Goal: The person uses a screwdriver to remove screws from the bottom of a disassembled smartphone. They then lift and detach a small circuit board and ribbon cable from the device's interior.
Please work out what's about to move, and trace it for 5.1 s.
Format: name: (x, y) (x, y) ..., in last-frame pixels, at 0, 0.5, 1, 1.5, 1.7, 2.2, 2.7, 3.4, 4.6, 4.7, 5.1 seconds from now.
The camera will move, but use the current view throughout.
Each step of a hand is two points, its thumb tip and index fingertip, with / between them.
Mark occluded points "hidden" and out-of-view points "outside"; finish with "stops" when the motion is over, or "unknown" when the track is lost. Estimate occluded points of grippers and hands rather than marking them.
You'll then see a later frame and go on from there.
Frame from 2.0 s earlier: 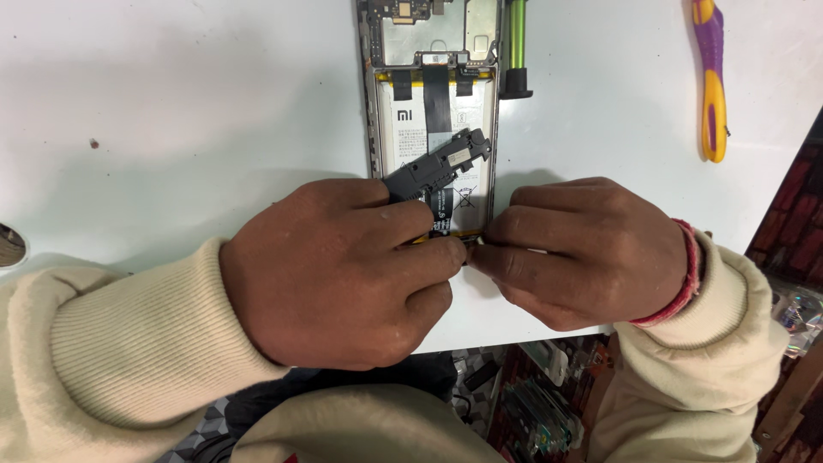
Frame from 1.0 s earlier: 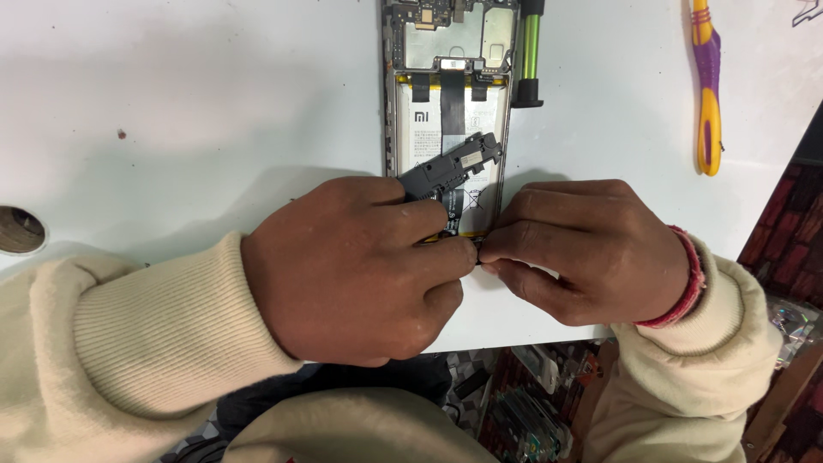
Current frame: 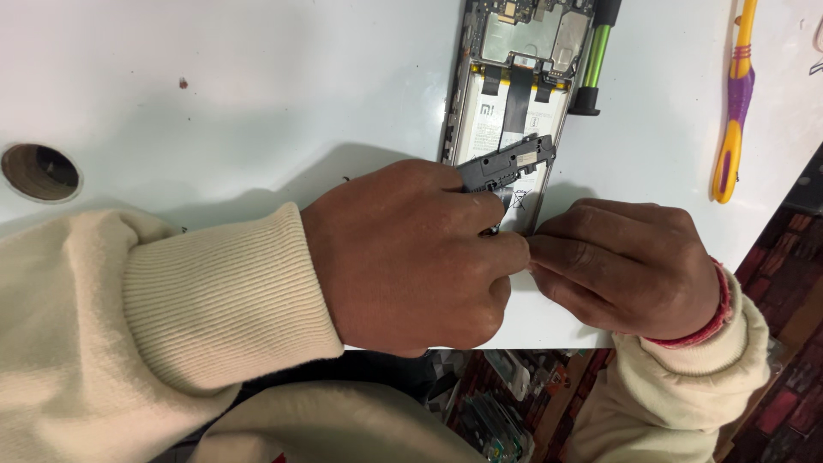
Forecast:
black plastic speaker module: (503, 163) (507, 163) (511, 164) (512, 169) (508, 172) (502, 176) (502, 175) (522, 176) (515, 171) stops
left hand: (459, 272)/(428, 272) (470, 262)/(440, 268) (501, 280)/(491, 260) (505, 270)/(518, 252) (498, 272)/(518, 251) (498, 275)/(517, 255) (501, 270)/(517, 251) (502, 268)/(519, 248) (488, 266)/(452, 259) (487, 266)/(452, 259) (492, 264)/(469, 254)
right hand: (526, 262)/(534, 242) (529, 254)/(537, 244) (538, 268)/(536, 245) (551, 271)/(545, 251) (553, 274)/(547, 250) (548, 271)/(553, 253) (547, 270)/(552, 256) (540, 264)/(540, 248) (534, 258)/(538, 244) stops

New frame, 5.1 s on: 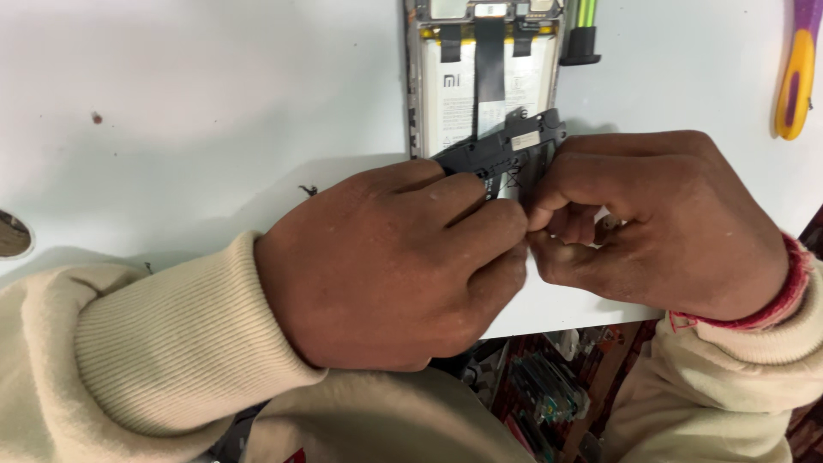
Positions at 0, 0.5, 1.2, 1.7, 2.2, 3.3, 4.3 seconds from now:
left hand: (478, 265)/(450, 256) (497, 257)/(490, 246) (505, 255)/(507, 235) (484, 266)/(480, 241) (466, 271)/(431, 269) (461, 256)/(421, 273) (484, 204)/(460, 228)
right hand: (546, 241)/(550, 226) (552, 248)/(551, 227) (547, 247)/(553, 228) (540, 248)/(541, 227) (538, 255)/(551, 228) (536, 246)/(577, 234) (543, 247)/(554, 237)

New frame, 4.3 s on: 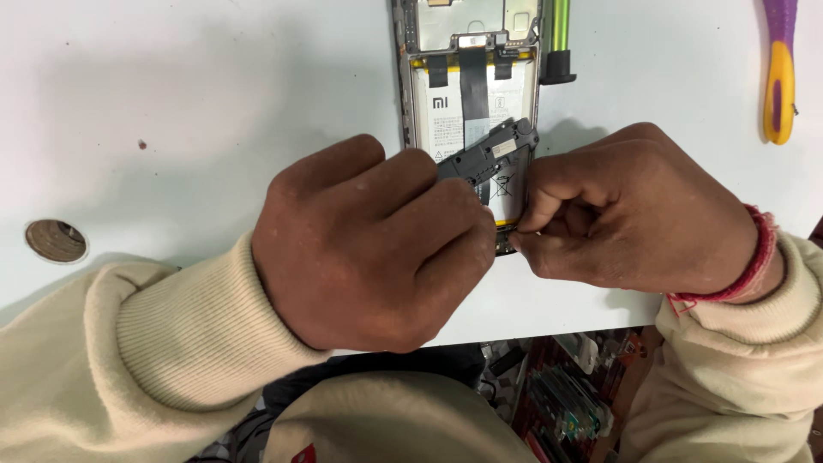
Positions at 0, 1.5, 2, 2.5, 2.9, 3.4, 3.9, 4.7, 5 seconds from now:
black plastic speaker module: (484, 156) (467, 144) (483, 155) (488, 176) (474, 218) (478, 225) (475, 232) (481, 247) (480, 243)
left hand: (462, 213)/(440, 236) (441, 221)/(404, 248) (457, 197)/(482, 148) (423, 203)/(512, 126) (433, 241)/(539, 158) (439, 243)/(509, 187) (451, 256)/(512, 189) (437, 265)/(532, 200) (436, 263)/(531, 192)
right hand: (527, 254)/(537, 243) (524, 236)/(552, 238) (542, 143)/(568, 114) (509, 183)/(509, 150) (526, 235)/(525, 210) (519, 243)/(527, 215) (521, 243)/(525, 216) (528, 254)/(531, 226) (520, 255)/(529, 230)

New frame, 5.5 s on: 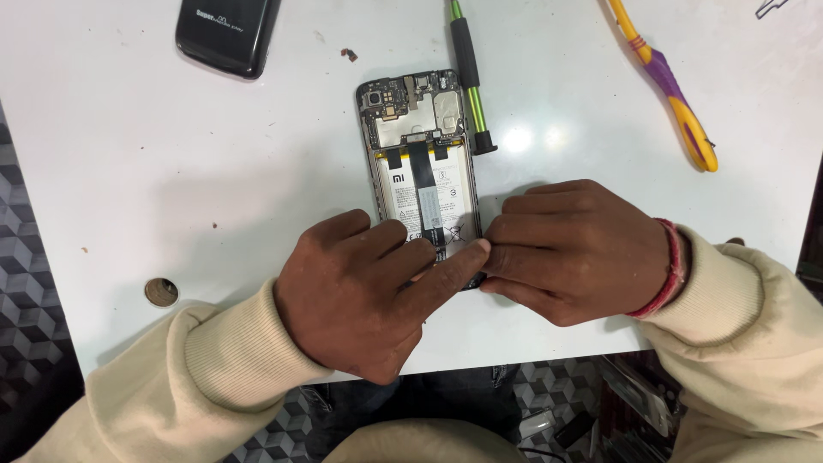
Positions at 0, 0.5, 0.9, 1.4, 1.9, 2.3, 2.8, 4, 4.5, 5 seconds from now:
left hand: (412, 290)/(471, 239) (414, 288)/(483, 244) (416, 292)/(486, 242) (423, 289)/(487, 243) (418, 284)/(485, 244) (409, 284)/(484, 245) (438, 280)/(496, 248) (437, 289)/(505, 240) (455, 289)/(510, 244) (442, 287)/(509, 243)
right hand: (486, 288)/(490, 267) (484, 289)/(497, 270) (488, 288)/(502, 270) (491, 293)/(503, 267) (489, 287)/(507, 269) (484, 284)/(507, 270) (494, 286)/(505, 272) (489, 281)/(521, 269) (486, 282)/(516, 267) (483, 284)/(508, 265)

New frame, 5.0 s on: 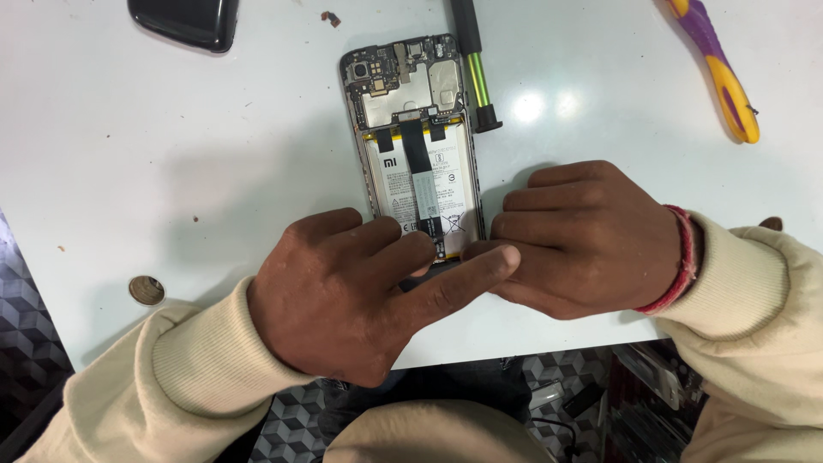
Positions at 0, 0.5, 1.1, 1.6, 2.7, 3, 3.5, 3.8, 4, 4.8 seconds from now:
green and black screwdriver: (469, 36) (469, 36) (469, 36) (469, 36) (469, 36) (469, 36) (521, 85) (590, 144) (542, 127) (491, 136)
left hand: (432, 286)/(504, 240) (446, 292)/(508, 249) (441, 290)/(514, 256) (401, 270)/(455, 168) (423, 292)/(448, 143) (459, 311)/(448, 147) (454, 304)/(398, 113) (456, 307)/(400, 116) (454, 317)/(395, 114) (454, 314)/(398, 114)
right hand: (480, 280)/(507, 259) (488, 277)/(523, 264) (513, 278)/(557, 280) (491, 275)/(479, 264) (515, 263)/(473, 262) (532, 173)/(504, 165) (536, 163)/(569, 137) (632, 221)/(695, 135) (526, 189)/(559, 173) (526, 174)/(472, 170)

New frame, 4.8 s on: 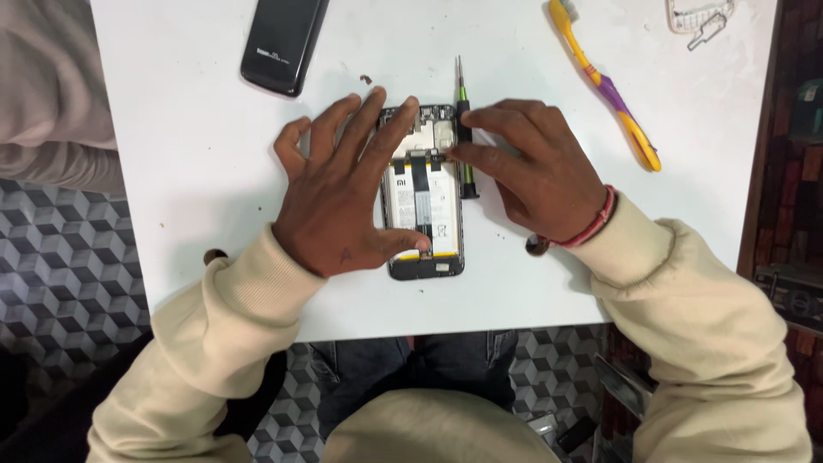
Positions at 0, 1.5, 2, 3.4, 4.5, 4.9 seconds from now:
green and black screwdriver: (463, 131) (521, 93) (517, 85) (492, 138) (496, 118) (475, 119)
left hand: (440, 251)/(406, 110) (438, 239)/(426, 128) (459, 229)/(420, 118) (422, 173)/(416, 129) (424, 166)/(416, 128) (423, 165)/(412, 128)
right hand: (487, 159)/(451, 149) (511, 105)/(523, 83) (504, 101)/(522, 58) (484, 154)/(493, 115) (521, 137)/(488, 133) (525, 140)/(487, 132)

